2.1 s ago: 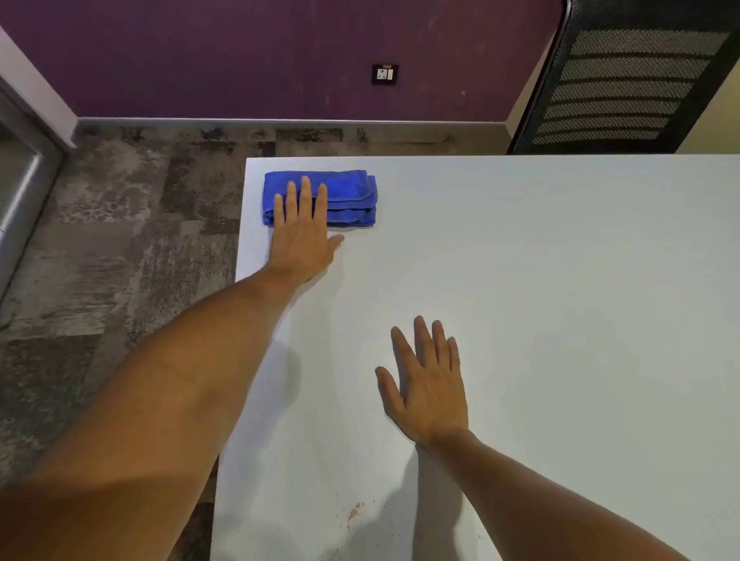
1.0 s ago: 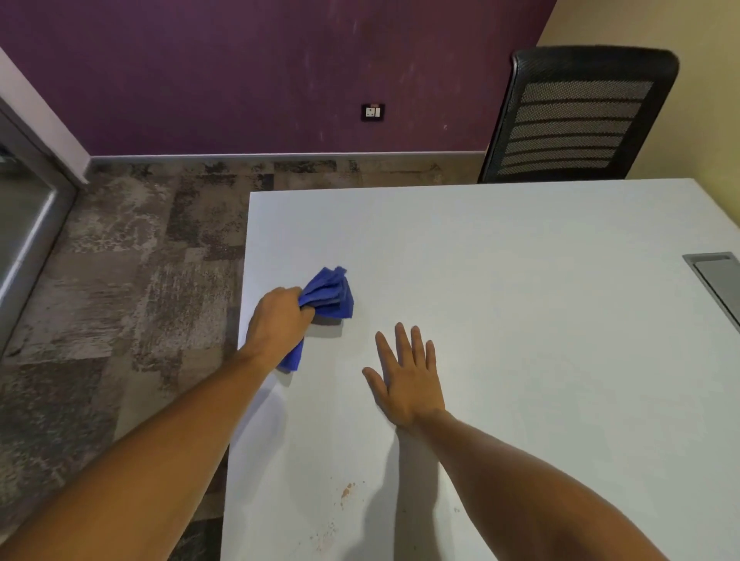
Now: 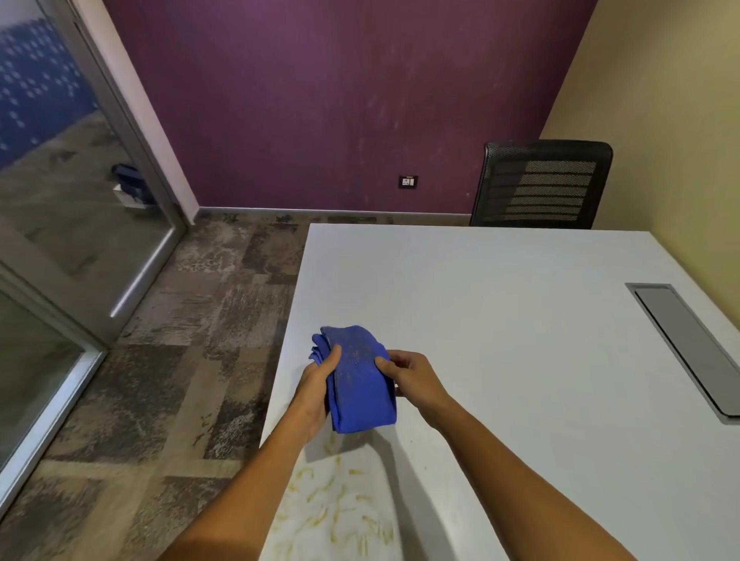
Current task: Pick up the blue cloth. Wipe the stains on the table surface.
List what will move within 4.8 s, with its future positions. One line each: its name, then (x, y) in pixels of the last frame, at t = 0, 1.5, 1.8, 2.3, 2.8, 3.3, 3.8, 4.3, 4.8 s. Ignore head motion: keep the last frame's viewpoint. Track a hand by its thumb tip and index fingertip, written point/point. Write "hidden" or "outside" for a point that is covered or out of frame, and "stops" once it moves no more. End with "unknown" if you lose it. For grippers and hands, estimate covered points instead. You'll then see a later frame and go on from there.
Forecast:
blue cloth: (356, 377) (264, 545) (249, 519) (270, 423) (286, 382) (309, 383) (309, 386) (370, 423) (403, 490)
left hand: (338, 350)/(351, 354) (277, 540)/(276, 527) (261, 521)/(257, 523) (276, 429)/(277, 425) (282, 384)/(284, 375) (320, 385)/(310, 382) (317, 389)/(309, 363) (374, 440)/(376, 404) (400, 513)/(415, 474)
right hand: (379, 360)/(369, 364) (462, 547)/(471, 508) (493, 549)/(505, 509) (457, 492)/(499, 486) (460, 491)/(501, 489) (461, 491)/(503, 488) (462, 490)/(503, 487) (461, 489)/(503, 486) (474, 502)/(500, 487)

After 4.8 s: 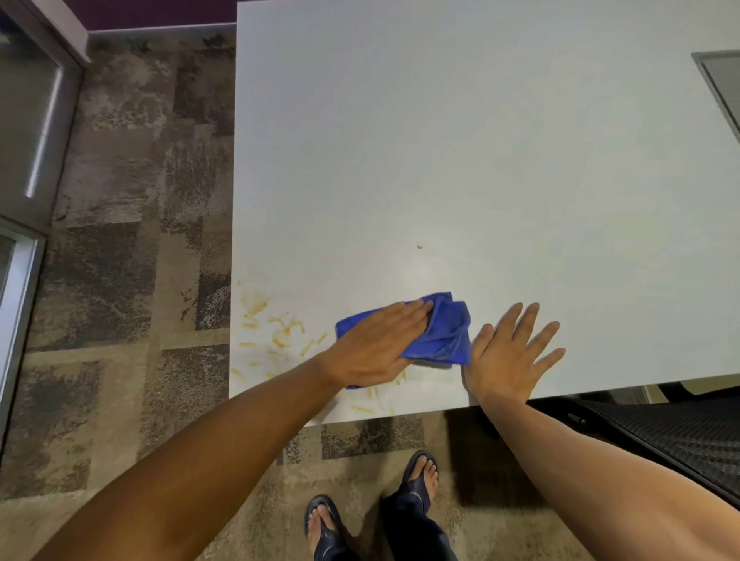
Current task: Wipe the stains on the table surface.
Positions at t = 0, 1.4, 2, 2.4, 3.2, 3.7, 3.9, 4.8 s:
blue cloth: (414, 332) (376, 219) (405, 266) (404, 339) (385, 425) (321, 400) (267, 325) (267, 297)
left hand: (412, 354)/(427, 314) (375, 212)/(384, 207) (404, 277)/(426, 257) (394, 353)/(432, 334) (391, 434)/(395, 442) (319, 399)/(342, 365) (258, 328)/(270, 290) (261, 305)/(259, 264)

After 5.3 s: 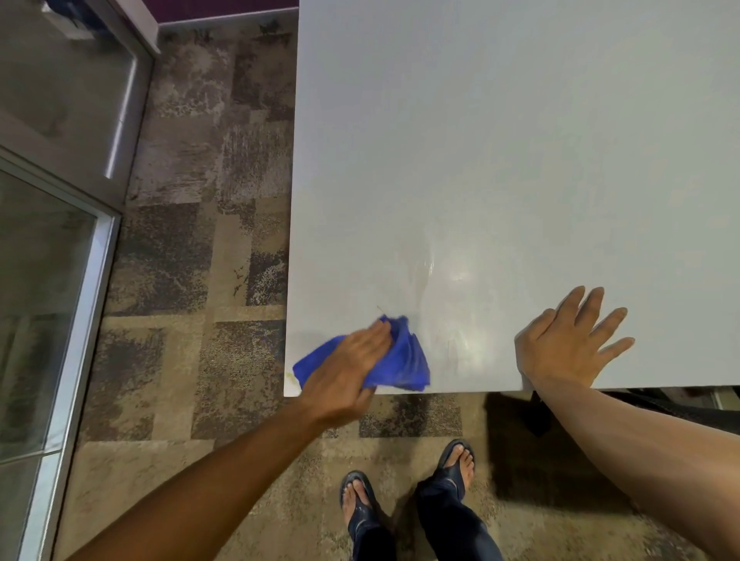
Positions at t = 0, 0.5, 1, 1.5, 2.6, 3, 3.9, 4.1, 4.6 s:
blue cloth: (372, 359) (421, 416) (319, 257) (321, 234) (372, 298) (416, 409) (405, 210) (426, 243) (463, 399)
left hand: (369, 378)/(385, 329) (392, 401)/(405, 408) (308, 244)/(310, 242) (304, 227)/(314, 206) (375, 317)/(397, 297) (417, 420)/(449, 409) (410, 217)/(418, 195) (432, 252)/(441, 229) (467, 404)/(491, 379)

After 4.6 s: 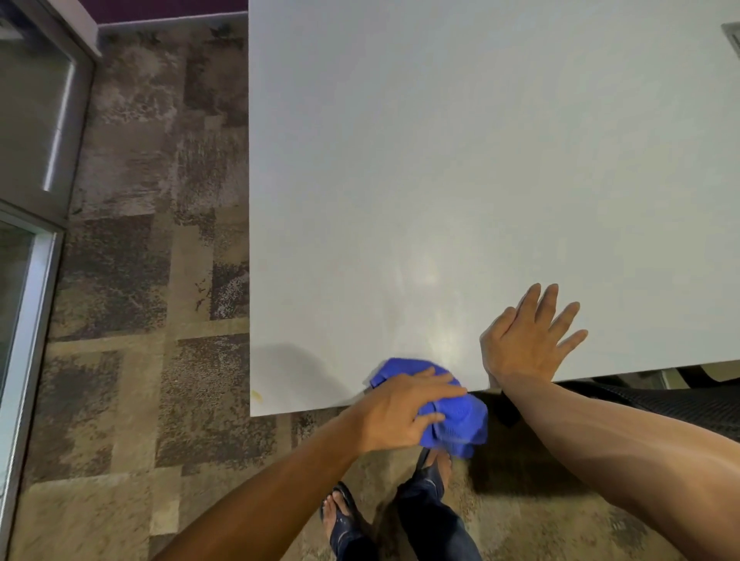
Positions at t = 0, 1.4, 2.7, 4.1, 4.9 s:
blue cloth: (432, 404) (351, 310) (442, 298) (176, 450) (239, 417)
left hand: (437, 408)/(458, 381) (356, 325)/(366, 305) (452, 317)/(468, 299) (178, 474)/(219, 432) (200, 390)/(243, 387)

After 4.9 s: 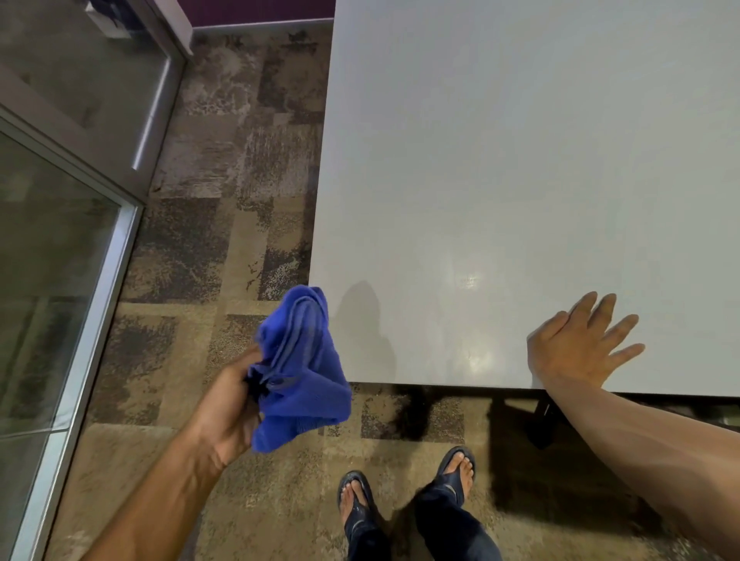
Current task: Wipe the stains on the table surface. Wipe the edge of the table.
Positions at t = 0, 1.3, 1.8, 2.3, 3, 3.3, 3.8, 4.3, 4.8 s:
blue cloth: (299, 370) (309, 381) (309, 428) (261, 480) outside outside outside (260, 488) (289, 413)
left hand: (269, 340)/(306, 344) (303, 385)/(316, 372) (288, 437)/(302, 420) (229, 483)/(235, 470) outside outside outside (275, 505)/(248, 511) (316, 425)/(261, 433)
right hand: (565, 322)/(594, 307) (567, 322)/(597, 306) (563, 321)/(593, 303) (547, 320)/(582, 298) (490, 337)/(507, 314) (470, 364)/(482, 314) (467, 387)/(483, 313) (476, 390)/(474, 313) (476, 391)/(475, 312)

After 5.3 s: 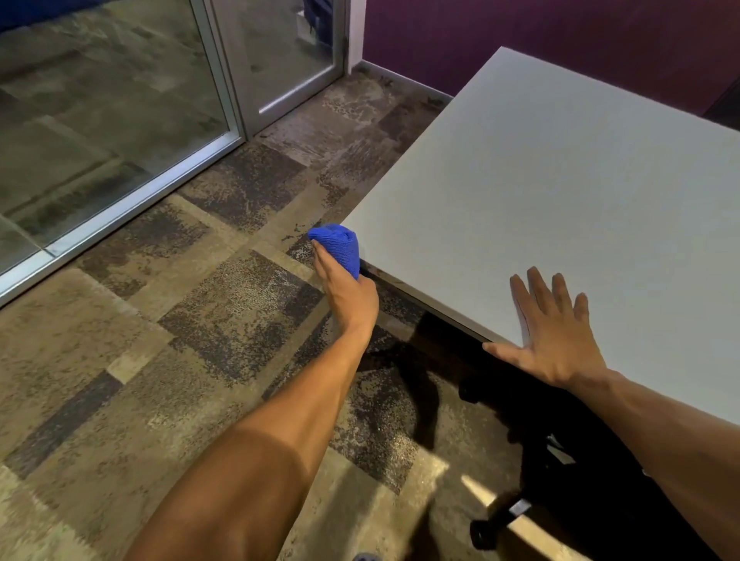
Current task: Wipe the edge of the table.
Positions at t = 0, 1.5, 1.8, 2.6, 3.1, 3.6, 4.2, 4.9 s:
blue cloth: (339, 248) (385, 359) (350, 317) (347, 269) (342, 263) (370, 275) (468, 336) (355, 328)
left hand: (355, 279)/(317, 243) (368, 368)/(359, 322) (349, 325)/(324, 309) (359, 261)/(320, 253) (365, 256)/(324, 250) (386, 307)/(352, 267) (466, 372)/(455, 317) (342, 356)/(335, 308)

